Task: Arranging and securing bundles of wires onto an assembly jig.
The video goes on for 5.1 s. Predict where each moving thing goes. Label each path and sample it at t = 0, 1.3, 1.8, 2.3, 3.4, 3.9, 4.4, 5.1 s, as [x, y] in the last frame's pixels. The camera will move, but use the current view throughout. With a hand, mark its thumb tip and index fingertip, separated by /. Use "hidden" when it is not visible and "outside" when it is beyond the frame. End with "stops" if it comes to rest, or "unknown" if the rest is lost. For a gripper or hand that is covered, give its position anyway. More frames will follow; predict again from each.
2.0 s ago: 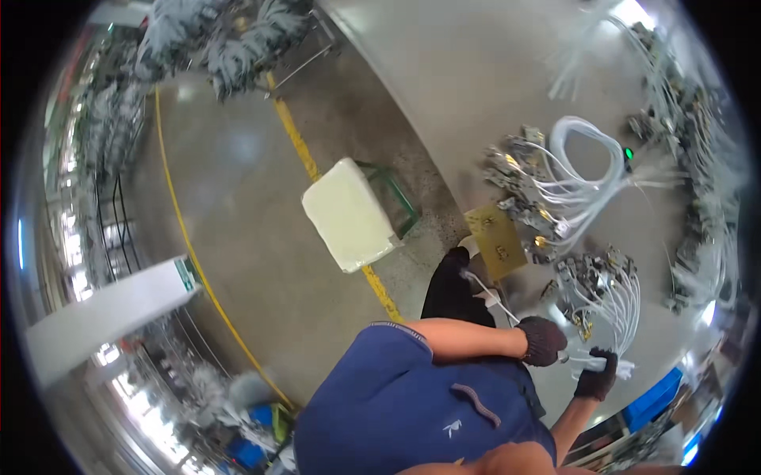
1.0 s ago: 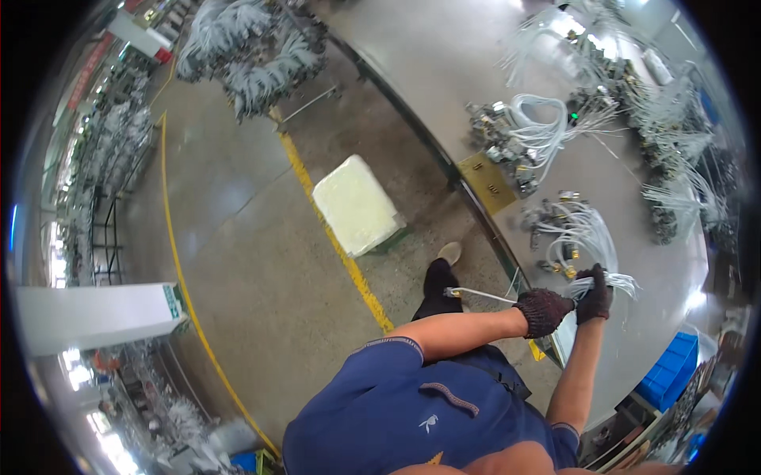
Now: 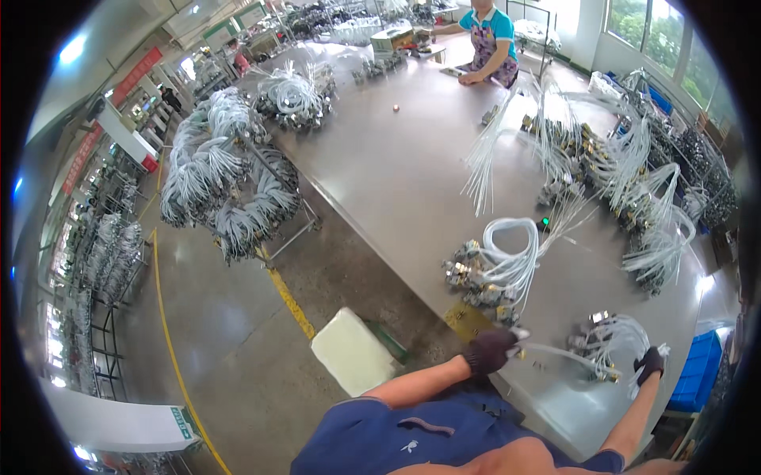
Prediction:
coiled white cable bundle with metal latches: [499, 267] [501, 264] [499, 264] [467, 240] [461, 235] [475, 246] [454, 234] [441, 218]
short white cable bundle with metal latches: [612, 342] [604, 328] stops
single white cable with metal end: [559, 353] [616, 366] hidden hidden hidden hidden hidden hidden
left hand: [511, 348]/[517, 338] [408, 241]/[419, 230] [411, 241]/[419, 233] [413, 236]/[418, 231] [405, 249]/[413, 243] [406, 255]/[415, 247] [404, 258]/[412, 250] [391, 282]/[399, 274]
right hand: [641, 356]/[646, 357] [514, 321]/[523, 319] [519, 313]/[528, 312] [470, 255]/[478, 257] [464, 279]/[476, 274] [511, 262]/[504, 262] [487, 244]/[496, 237] [467, 212]/[478, 211]

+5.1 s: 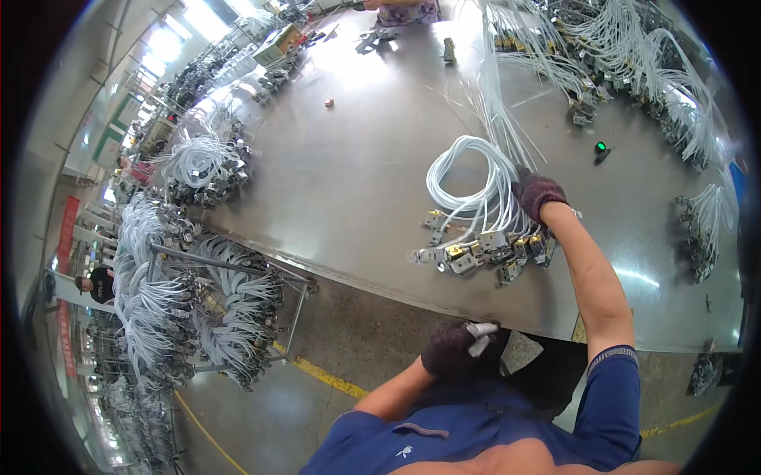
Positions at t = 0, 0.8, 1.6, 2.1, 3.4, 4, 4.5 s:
coiled white cable bundle with metal latches: [485, 208] [469, 224] [472, 212] [487, 207] [470, 218] [446, 212] [451, 215]
left hand: [486, 341]/[492, 324] [462, 293]/[480, 241] [443, 249]/[432, 210] [432, 248]/[431, 205] [475, 297]/[493, 257] [466, 288]/[472, 249] [468, 288]/[470, 251]
right hand: [513, 183]/[520, 173] [555, 259]/[548, 238] [499, 287]/[500, 260] [512, 282]/[508, 266] [536, 284]/[531, 267] [521, 272]/[533, 243] [519, 278]/[529, 252]

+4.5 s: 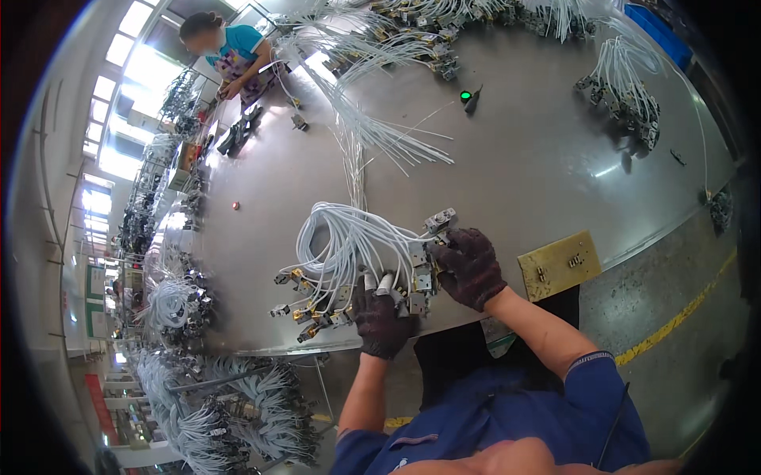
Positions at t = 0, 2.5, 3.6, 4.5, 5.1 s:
coiled white cable bundle with metal latches: [351, 259] [342, 269] [349, 278] [338, 274] [338, 274]
small dark hand tool: [678, 157] hidden [491, 228] [376, 141] [304, 128]
thin white strand: [433, 113] [433, 113] [433, 113] [389, 142] [300, 116]
left hand: [407, 307]/[388, 276] [454, 258]/[437, 217] [455, 304]/[446, 266] [445, 282]/[429, 248] [452, 288]/[436, 255]

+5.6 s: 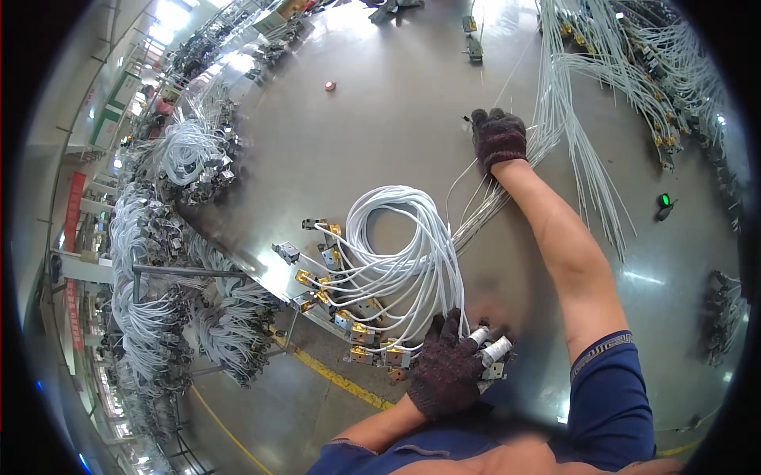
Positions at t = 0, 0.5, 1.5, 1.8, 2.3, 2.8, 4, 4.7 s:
coiled white cable bundle with metal latches: [392, 273] [392, 273] [392, 273] [392, 273] [392, 273] [414, 271] [458, 329] [461, 285]
small dark hand tool: [468, 120] [607, 225] hidden hidden [618, 177] [628, 311] [530, 415] hidden
long straight white cable bundle: [568, 131] [570, 121] [559, 75] [547, 78] [525, 83] stops
left hand: [499, 375]/[510, 338] [500, 372]/[514, 329] [500, 375]/[509, 338] [495, 368]/[503, 341] [508, 346]/[520, 317] [537, 322]/[541, 305] [545, 391]/[576, 346] [563, 350]/[574, 328]
right hand: [481, 126]/[481, 120] [593, 211]/[597, 200] [577, 126]/[579, 118] [575, 117]/[577, 106] [619, 190]/[615, 179] [616, 329]/[619, 322] [526, 424]/[522, 416] [517, 416]/[524, 400]

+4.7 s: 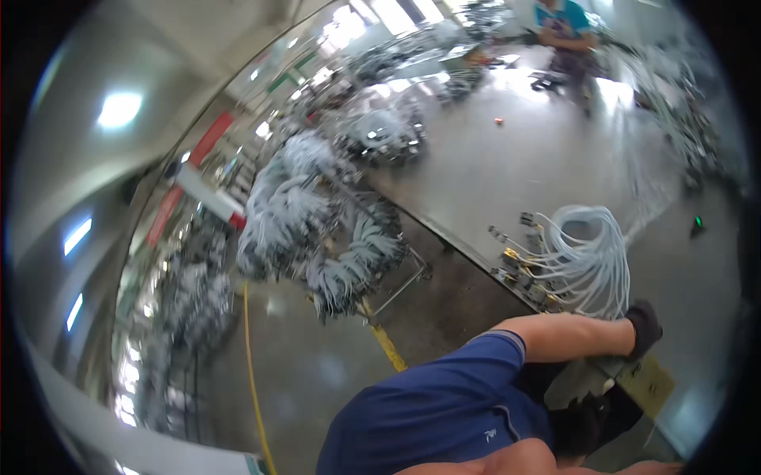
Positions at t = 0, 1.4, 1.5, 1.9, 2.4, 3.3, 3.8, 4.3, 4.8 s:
coiled white cable bundle with metal latches: [577, 264] [581, 266] [583, 265] [581, 265] [579, 261] [577, 260] [579, 259] [578, 256] [584, 236]
small dark hand tool: hidden [627, 399] [642, 383] hidden hidden hidden hidden hidden hidden
left hand: [632, 352]/[644, 334] [622, 352]/[627, 338] [625, 339]/[630, 326] [606, 358]/[627, 317] [611, 348]/[621, 318] [604, 347]/[620, 319] [602, 344]/[617, 324] [597, 339]/[614, 326] [592, 312]/[600, 303]
right hand: [580, 412]/[590, 398] [621, 388]/[617, 385] [636, 373]/[636, 371] [638, 334]/[646, 325] [636, 351]/[649, 332] [662, 332]/[674, 322] [640, 338]/[654, 327] [638, 345]/[647, 336] [614, 354]/[626, 356]

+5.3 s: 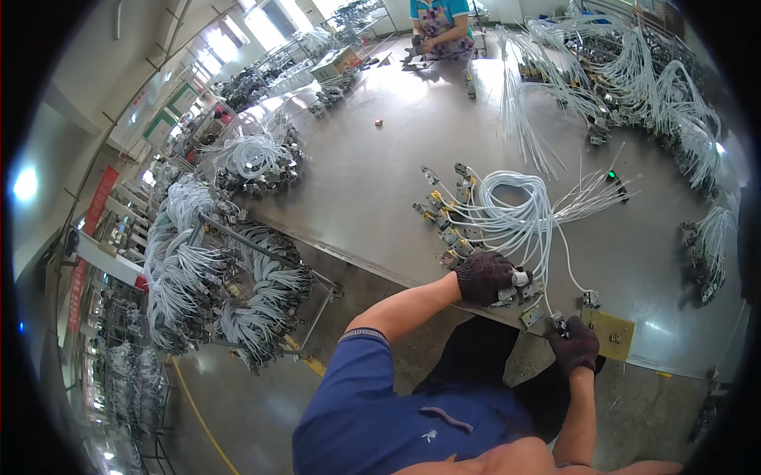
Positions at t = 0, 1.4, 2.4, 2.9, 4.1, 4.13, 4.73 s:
coiled white cable bundle with metal latches: [499, 220] [509, 223] [517, 235] [516, 234] [516, 235] [514, 235] [513, 244]
small dark hand tool: hidden hidden [568, 370] [569, 371] [555, 344] [551, 344] [567, 345]
left hand: [501, 291]/[528, 278] [575, 289]/[577, 273] [567, 331]/[574, 308] [559, 326]/[571, 312] [549, 334]/[560, 322] [547, 336]/[557, 324] [560, 329]/[572, 317]
right hand: [550, 333]/[565, 331] [533, 329]/[540, 329] [563, 363]/[568, 357] [564, 365]/[567, 360] [555, 347]/[560, 337] [550, 346]/[554, 337] [561, 342]/[557, 335]

